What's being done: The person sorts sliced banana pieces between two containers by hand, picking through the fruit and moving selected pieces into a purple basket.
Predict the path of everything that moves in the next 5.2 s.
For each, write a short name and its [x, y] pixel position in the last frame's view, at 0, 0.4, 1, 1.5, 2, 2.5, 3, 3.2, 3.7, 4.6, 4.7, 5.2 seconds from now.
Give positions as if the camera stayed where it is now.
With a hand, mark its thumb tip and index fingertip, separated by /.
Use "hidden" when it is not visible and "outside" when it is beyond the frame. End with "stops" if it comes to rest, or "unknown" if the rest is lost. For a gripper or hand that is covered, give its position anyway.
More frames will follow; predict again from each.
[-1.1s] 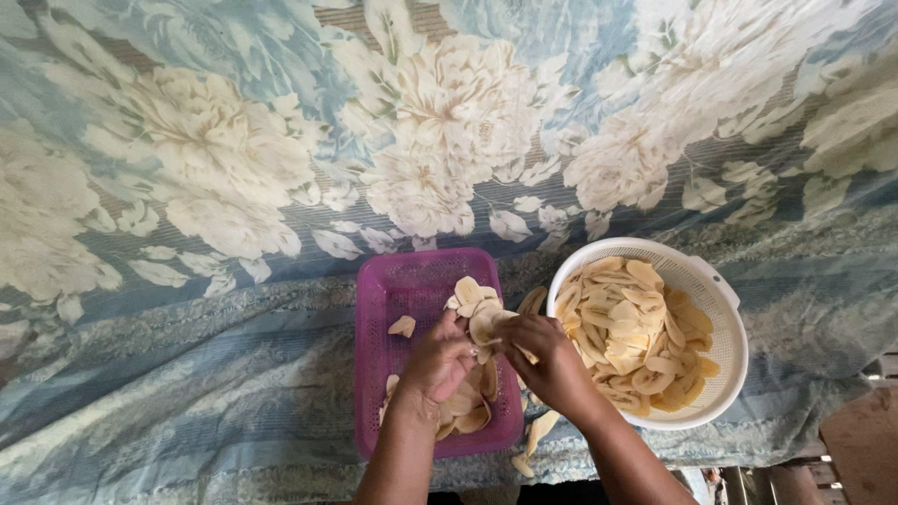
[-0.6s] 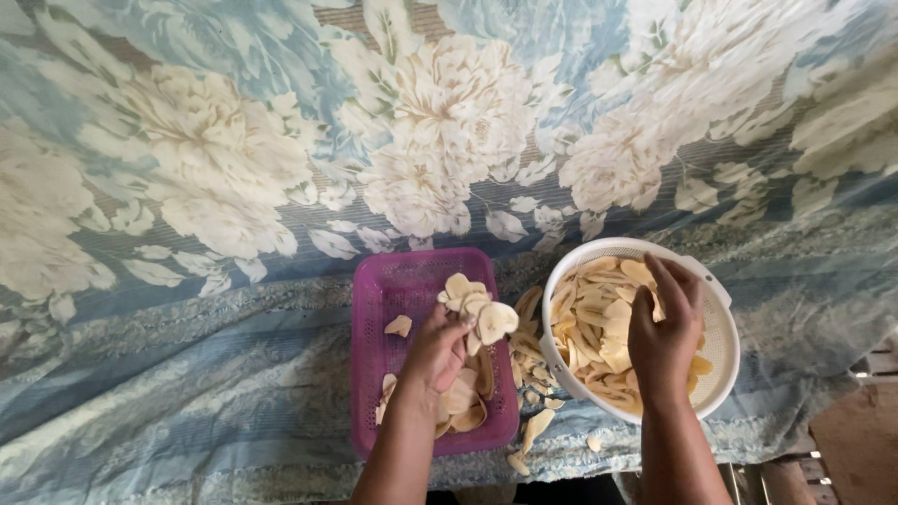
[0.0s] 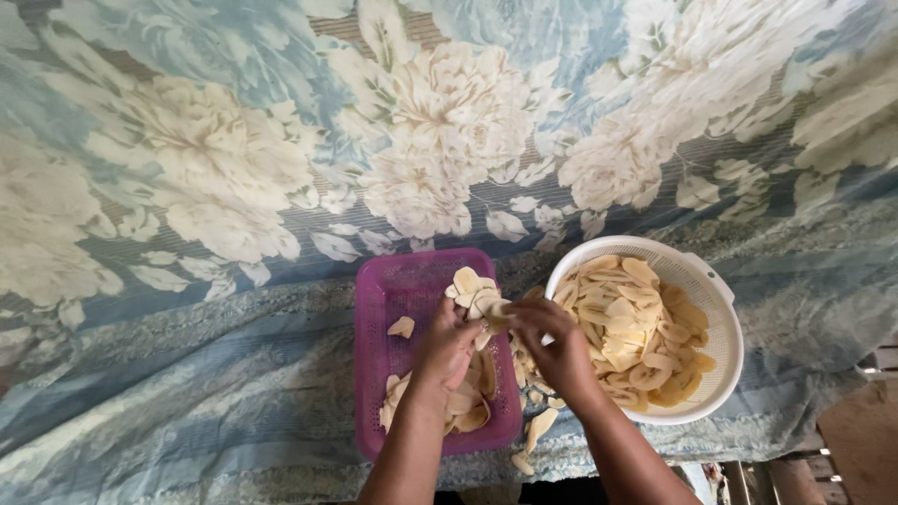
handful of banana slices: [477, 299] [481, 300] [491, 302] [523, 313] [515, 305] [514, 297] [536, 299] [528, 301] [521, 302] [537, 297] stops
left hand: [482, 322]/[475, 287] [482, 321]/[476, 280] [494, 327]/[491, 287] [523, 330]/[530, 303] [524, 333]/[514, 296] [529, 319]/[517, 286] [553, 323]/[542, 299] [532, 306]/[533, 293] [521, 304]/[523, 287] [541, 313]/[546, 306] [540, 313]/[546, 305] [516, 295]/[536, 295]
right hand: [517, 325]/[509, 308] [630, 293]/[636, 272] [592, 301]/[588, 285] [580, 305]/[566, 295] [609, 311]/[598, 300] [585, 312]/[589, 286] [580, 315]/[574, 297] [645, 322]/[638, 317] [587, 338]/[584, 323] [560, 360]/[552, 340] [560, 351]/[555, 339] [602, 322]/[610, 302]

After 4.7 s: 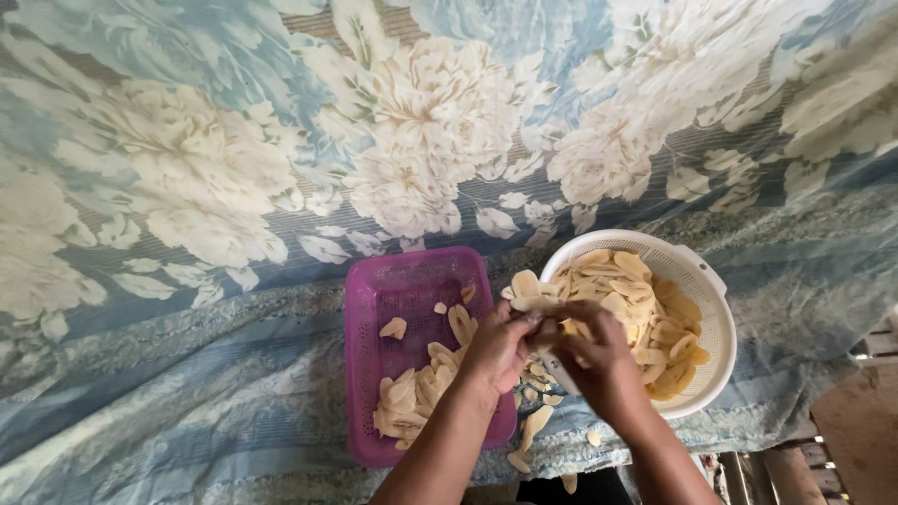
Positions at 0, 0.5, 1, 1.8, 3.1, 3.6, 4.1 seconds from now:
handful of banana slices: [528, 295] [526, 295] [502, 287] [525, 306] hidden hidden hidden
long stuck-together banana slices: hidden hidden hidden hidden [466, 320] [508, 322] hidden
left hand: [532, 310]/[538, 302] [507, 293]/[528, 292] [488, 286]/[508, 283] [510, 300]/[526, 304] [458, 312]/[457, 302] [498, 313]/[503, 312] [513, 306]/[524, 300]
right hand: [553, 348]/[547, 336] [594, 317]/[601, 298] [585, 316]/[588, 304] [606, 305]/[604, 293] [517, 343]/[516, 318] [607, 325]/[605, 318] [601, 325]/[599, 310]

